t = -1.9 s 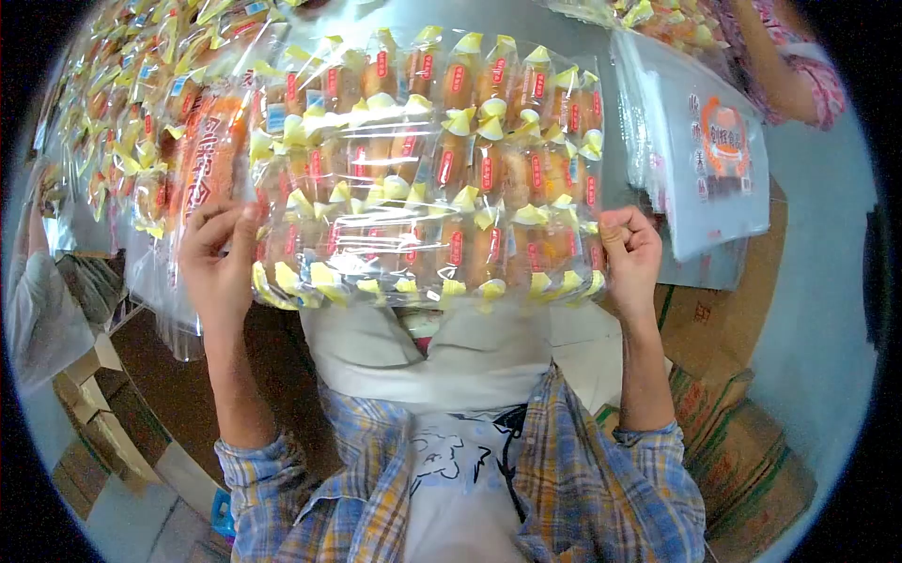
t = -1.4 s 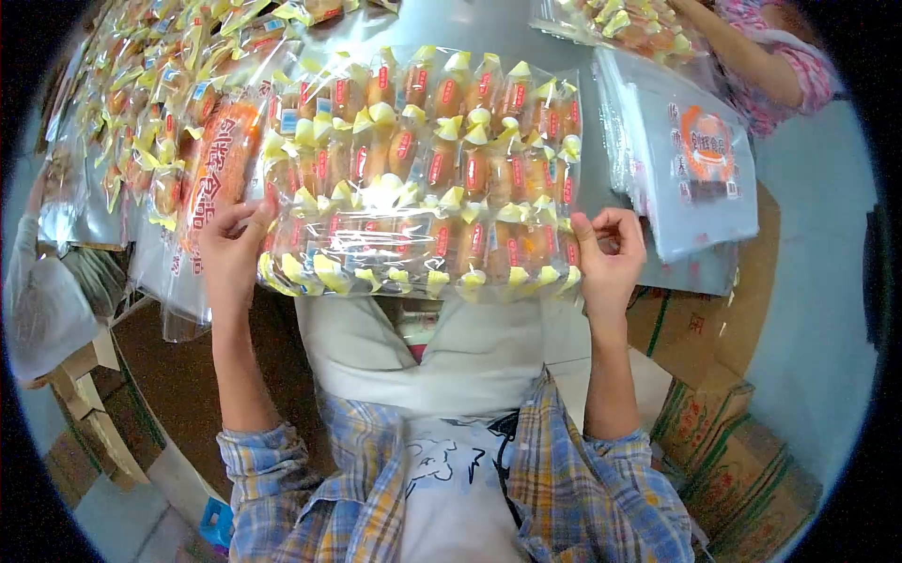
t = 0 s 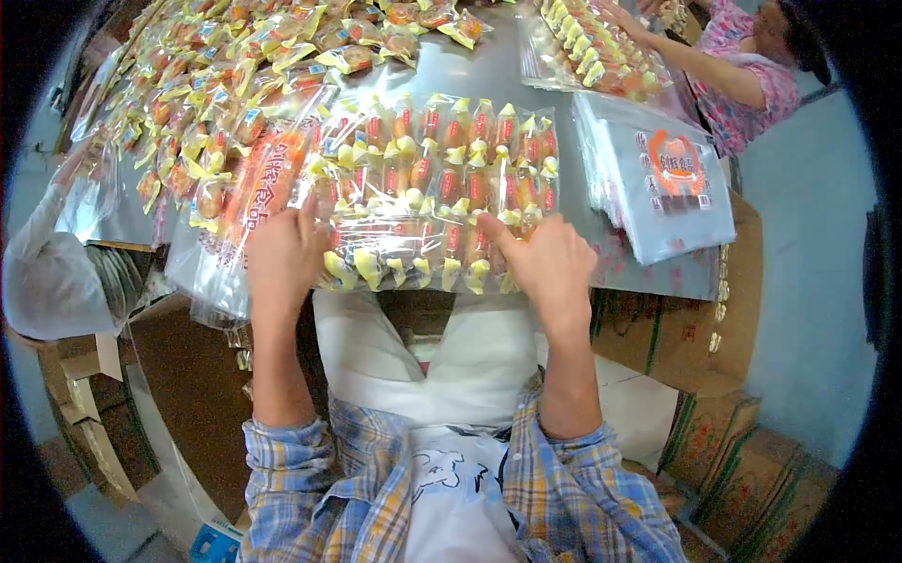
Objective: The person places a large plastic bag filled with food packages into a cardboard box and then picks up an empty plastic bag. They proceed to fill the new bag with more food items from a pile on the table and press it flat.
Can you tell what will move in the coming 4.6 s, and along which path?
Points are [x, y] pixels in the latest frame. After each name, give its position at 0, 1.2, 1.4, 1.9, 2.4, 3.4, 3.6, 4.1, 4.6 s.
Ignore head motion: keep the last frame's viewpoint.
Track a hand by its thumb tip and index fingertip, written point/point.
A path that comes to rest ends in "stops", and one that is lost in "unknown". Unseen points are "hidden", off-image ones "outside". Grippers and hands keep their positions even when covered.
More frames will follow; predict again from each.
large clear bag filled with wrapped cakes: [430, 190] [396, 210] [381, 224] [504, 169] [197, 508] [190, 358] [228, 336] [231, 332] [232, 341]
left hand: [321, 201]/[306, 230] [318, 245]/[299, 230] [308, 250]/[318, 242] [312, 485]/[292, 436] [221, 516]/[203, 497] [229, 355]/[239, 351] [289, 379]/[295, 396] [303, 369]/[285, 380] [283, 391]/[281, 389]
right hand: [480, 223]/[547, 239] [471, 301]/[504, 207] [484, 271]/[460, 219] [500, 323]/[530, 163] [246, 496]/[203, 468] [276, 400]/[265, 394] [280, 400]/[271, 394] [282, 401]/[275, 394] [238, 321]/[201, 300]

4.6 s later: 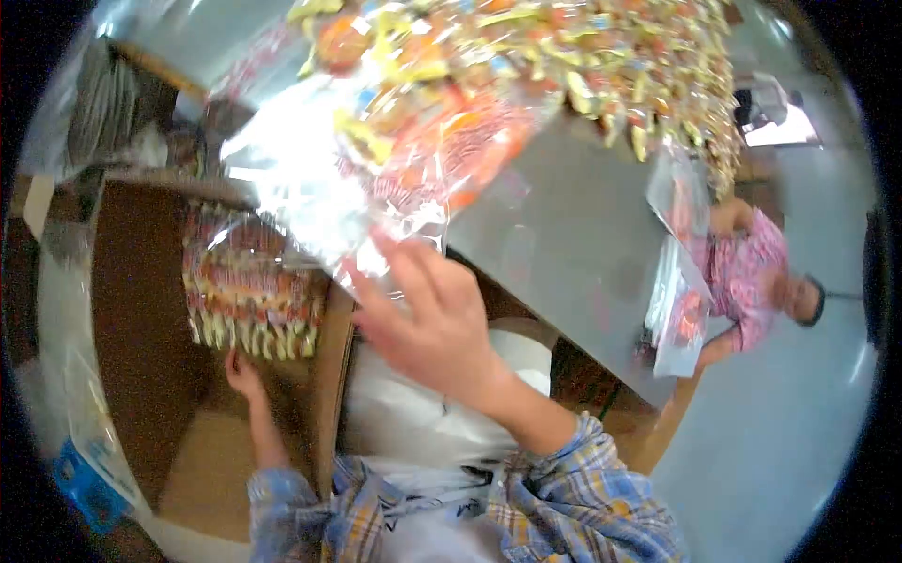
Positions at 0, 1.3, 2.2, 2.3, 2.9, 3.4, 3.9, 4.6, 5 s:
empty clear plastic bag with orange logo: hidden [628, 200] [640, 270] [614, 274] [645, 292] [632, 340] [642, 329] [634, 326] [644, 383]
left hand: [238, 351]/[233, 347] [364, 252]/[411, 221] [394, 288]/[341, 250] [394, 329]/[334, 294] [582, 336]/[595, 305] [572, 354]/[578, 328] [572, 351]/[583, 314] [546, 368]/[545, 363] [590, 420]/[578, 355]
right hand: [369, 313]/[348, 264] [799, 170]/[780, 139] [690, 318]/[688, 312] [667, 312]/[669, 300] [698, 334]/[697, 315] [666, 358]/[670, 357] [705, 281]/[719, 277] [638, 375]/[661, 353] [673, 426]/[674, 413]

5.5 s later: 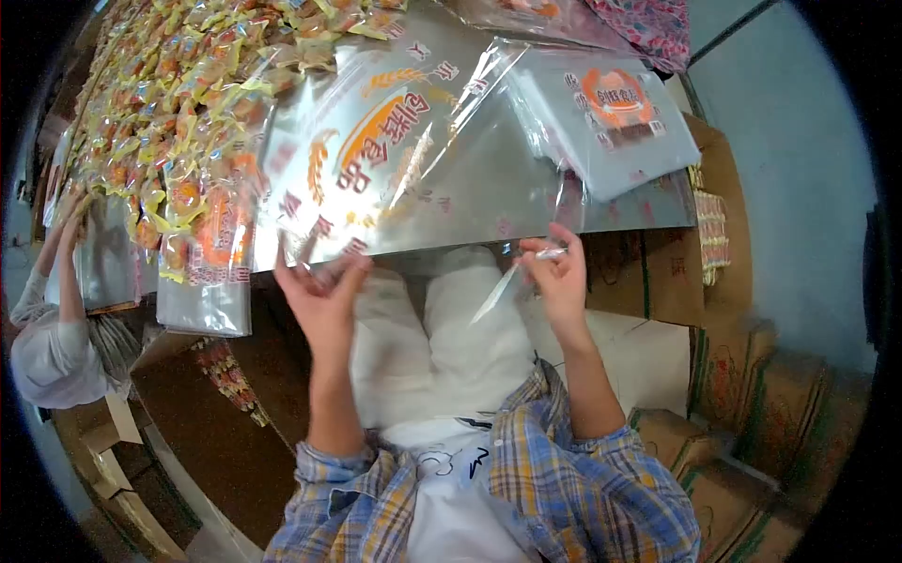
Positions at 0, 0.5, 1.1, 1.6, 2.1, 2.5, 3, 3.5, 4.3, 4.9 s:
empty clear plastic bag with orange logo: [402, 169] [388, 166] [359, 221] [380, 208] [362, 240] [415, 213] [424, 196] [472, 224] [397, 184] [389, 164]
left hand: [359, 261]/[286, 234] [383, 236]/[346, 201] [443, 373]/[419, 333] [390, 312]/[389, 298] [360, 354]/[377, 290] [401, 300]/[361, 248] [354, 276]/[320, 280] [367, 262]/[358, 240] [280, 111]/[245, 88] [359, 249]/[338, 217]
right hand: [525, 256]/[544, 228] [452, 243]/[452, 221] [452, 270]/[454, 253] [421, 301]/[424, 269] [384, 370]/[365, 281] [499, 239]/[458, 206] [533, 236]/[527, 214] [574, 235]/[563, 221] [482, 292]/[472, 289] [426, 266]/[427, 236]

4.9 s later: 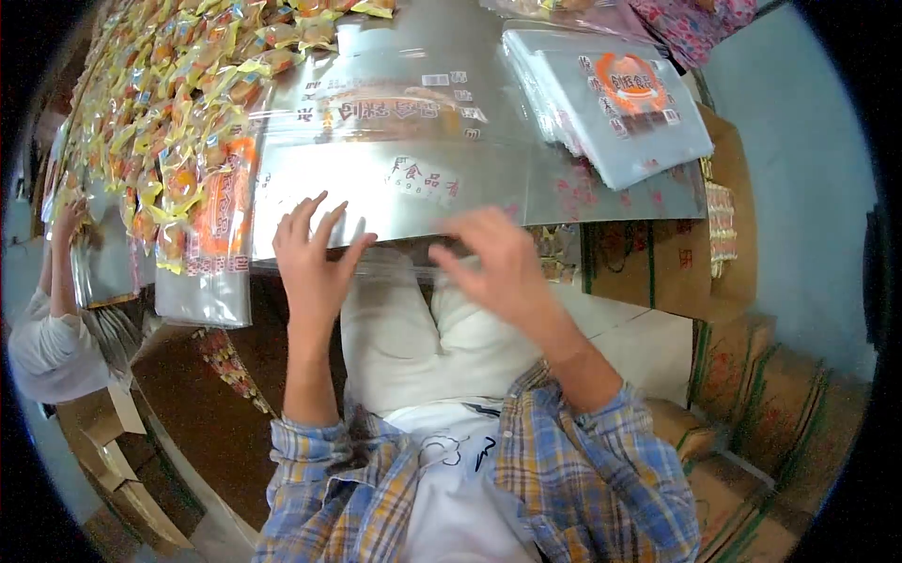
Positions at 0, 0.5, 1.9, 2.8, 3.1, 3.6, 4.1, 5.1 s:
empty clear plastic bag with orange logo: [395, 148] [372, 160] [397, 167] [370, 147] [366, 201] [369, 194] [387, 177] [378, 180]
left hand: [363, 237]/[340, 203] [366, 258]/[356, 238] [398, 151]/[302, 120] [353, 142]/[314, 104] [373, 181]/[347, 147] [340, 178]/[320, 163] [340, 157]/[328, 145] [346, 165]/[312, 139]
right hand: [434, 256]/[435, 225] [460, 183]/[469, 178] [442, 124]/[484, 68] [426, 160]/[395, 124] [403, 468]/[397, 461] outside outside [387, 555]/[404, 537]

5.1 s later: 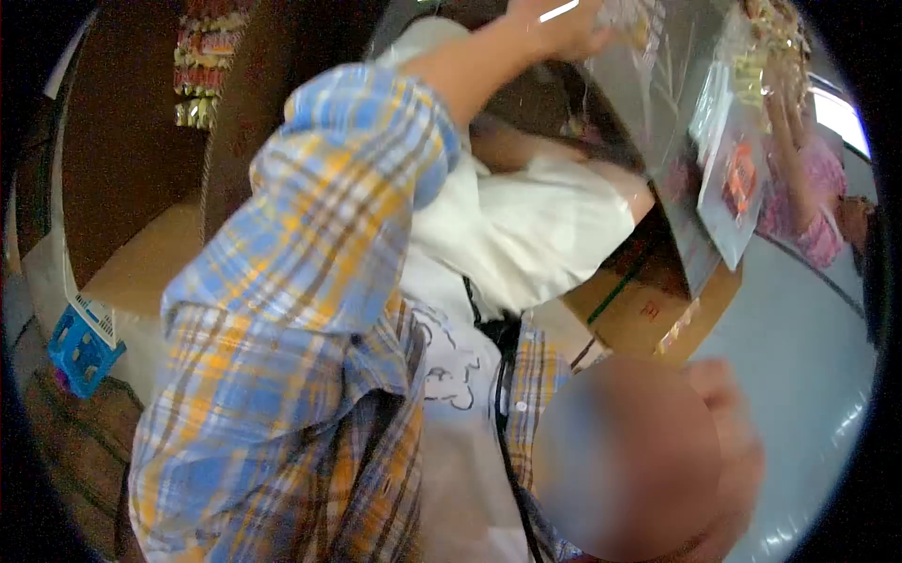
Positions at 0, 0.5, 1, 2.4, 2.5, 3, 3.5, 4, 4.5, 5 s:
empty clear plastic bag with orange logo: [606, 63] [582, 40] [622, 29] [610, 40] [614, 39] [618, 41] [620, 43] [625, 48] stops
handful of yellow-edged wrapped cakes: hidden hidden hidden outside outside hidden outside outside [677, 1] outside
left hand: [604, 26]/outside [612, 82]/[612, 36] [613, 48]/[644, 57] [639, 97]/[634, 54] stops
right hand: [583, 549]/[627, 513] outside unknown

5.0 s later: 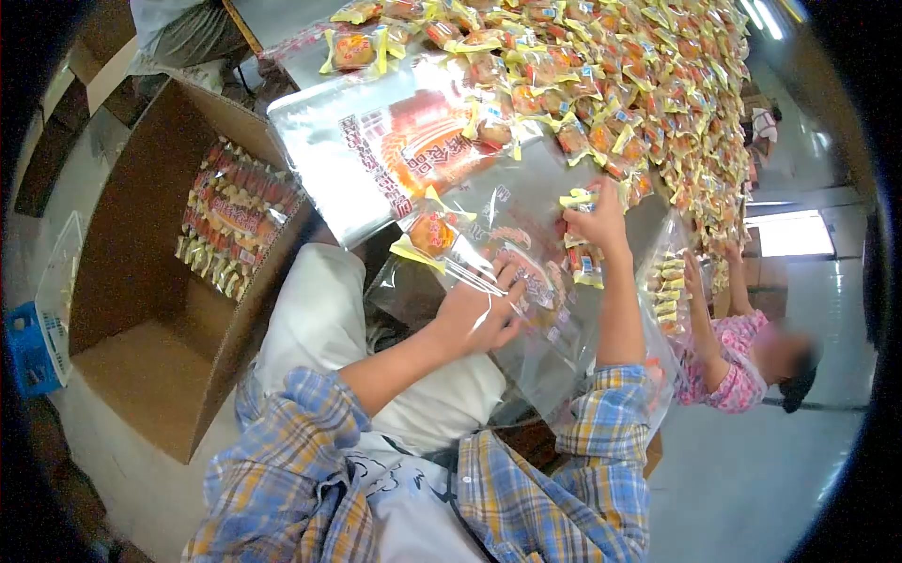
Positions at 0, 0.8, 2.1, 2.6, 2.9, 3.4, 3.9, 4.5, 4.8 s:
empty clear plastic bag with orange logo: [507, 281] [516, 280] [500, 287] [515, 307] [520, 312] [516, 314] [497, 290] [496, 277] [535, 309]
handful of yellow-edged wrapped cakes: [581, 211] [518, 197] [575, 290] [446, 267] [485, 263] [468, 276] [520, 140] [628, 288] [558, 426]
left hand: [516, 320]/[519, 282] [518, 320]/[525, 280] [520, 326]/[529, 277] [534, 327]/[527, 271] [521, 330]/[518, 309] [525, 344]/[535, 312] [500, 385]/[522, 363] [428, 300]/[454, 286] [493, 336]/[512, 325]
right hand: [569, 212]/[592, 180] [539, 213]/[548, 175] [567, 318]/[580, 261] [444, 291]/[449, 236] [492, 279]/[500, 229] [467, 297]/[456, 237] [529, 137]/[531, 131] [635, 321]/[648, 280] [548, 462]/[570, 419]

